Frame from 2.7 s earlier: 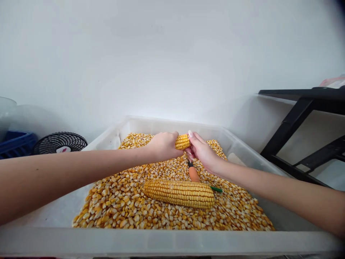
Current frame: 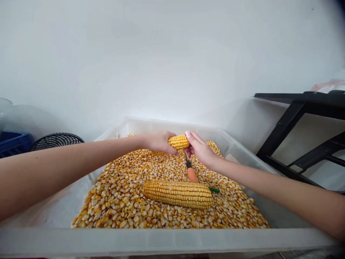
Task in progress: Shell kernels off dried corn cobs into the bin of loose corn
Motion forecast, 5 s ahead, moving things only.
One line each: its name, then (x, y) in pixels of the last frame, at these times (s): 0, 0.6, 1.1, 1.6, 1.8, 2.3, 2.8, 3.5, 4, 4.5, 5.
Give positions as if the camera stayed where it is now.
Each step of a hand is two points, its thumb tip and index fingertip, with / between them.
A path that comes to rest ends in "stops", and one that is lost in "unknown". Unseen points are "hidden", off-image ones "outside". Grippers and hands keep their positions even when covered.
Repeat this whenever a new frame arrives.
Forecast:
left hand: (178, 154)/(178, 147) (180, 153)/(177, 143) (179, 152)/(175, 143) (180, 152)/(177, 142) (180, 150)/(177, 140) (179, 152)/(176, 141) (182, 154)/(178, 142) (178, 152)/(177, 140) stops

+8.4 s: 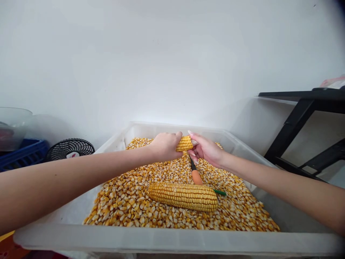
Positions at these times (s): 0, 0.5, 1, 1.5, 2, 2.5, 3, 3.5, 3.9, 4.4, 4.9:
left hand: (182, 152)/(178, 142) (187, 150)/(179, 141) (188, 152)/(180, 144) (192, 153)/(179, 144) (191, 155)/(180, 145) (190, 151)/(179, 144) (191, 154)/(180, 146) stops

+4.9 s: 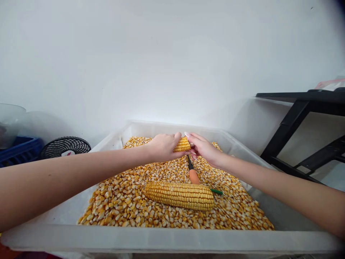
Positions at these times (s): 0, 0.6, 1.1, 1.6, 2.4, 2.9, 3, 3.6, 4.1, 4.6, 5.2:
left hand: (189, 154)/(177, 143) (189, 152)/(178, 141) (188, 151)/(176, 141) (188, 152)/(178, 142) (187, 151)/(180, 138) (185, 151)/(177, 141) (185, 151)/(178, 141) (183, 148)/(176, 138) (180, 149)/(176, 140) stops
right hand: (185, 134)/(186, 142) (187, 134)/(186, 143) (186, 136)/(185, 140) (187, 134)/(187, 143) (189, 131)/(188, 142) (188, 132)/(187, 142) (187, 133)/(186, 142) (191, 128)/(185, 141) (185, 137)/(185, 143) (187, 133)/(183, 143) (186, 137)/(184, 143)

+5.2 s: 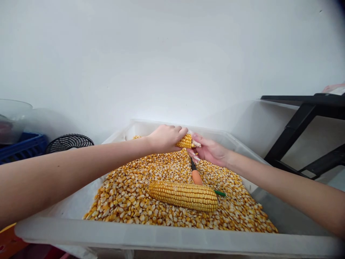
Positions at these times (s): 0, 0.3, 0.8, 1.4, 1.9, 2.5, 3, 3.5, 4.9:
partly shelled corn cob: (184, 141) (184, 142) (183, 139) (183, 140) (182, 147) (184, 149) (182, 149) (181, 151) (181, 142)
left hand: (183, 148)/(182, 136) (182, 149)/(182, 137) (180, 146)/(181, 135) (179, 144)/(182, 134) (176, 147)/(181, 142) (184, 143)/(187, 143) (180, 144)/(182, 144) (179, 146)/(181, 146) (189, 137)/(187, 140)
right hand: (191, 137)/(189, 143) (190, 135)/(187, 141) (188, 144)/(186, 139) (191, 137)/(186, 138) (182, 158)/(178, 146) (186, 162)/(179, 150) (180, 164)/(182, 151) (181, 164)/(181, 154) (176, 160)/(178, 150)

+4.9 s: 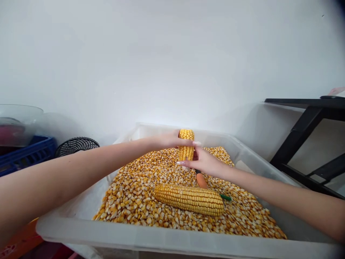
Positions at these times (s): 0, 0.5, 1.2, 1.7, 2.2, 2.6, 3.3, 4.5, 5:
partly shelled corn cob: (186, 145) (183, 148) (182, 150) (184, 152) (182, 155) (189, 164) (181, 164) (178, 166) (178, 166)
small green-handled tool: (226, 198) (226, 198) (226, 198) (226, 198) (226, 198) (226, 197) (194, 166) hidden hidden
left hand: (194, 140)/(192, 143) (182, 157)/(185, 145) (179, 157)/(184, 146) (179, 156)/(185, 149) (177, 158)/(188, 153) (187, 166)/(202, 174) (172, 167)/(186, 165) stops
right hand: (181, 163)/(183, 153) (190, 160)/(189, 159) (189, 152)/(197, 160) (190, 158)/(188, 157) (202, 173)/(214, 179) (219, 193)/(224, 194) (197, 168)/(207, 174) (197, 175)/(198, 177) (197, 175)/(197, 177)

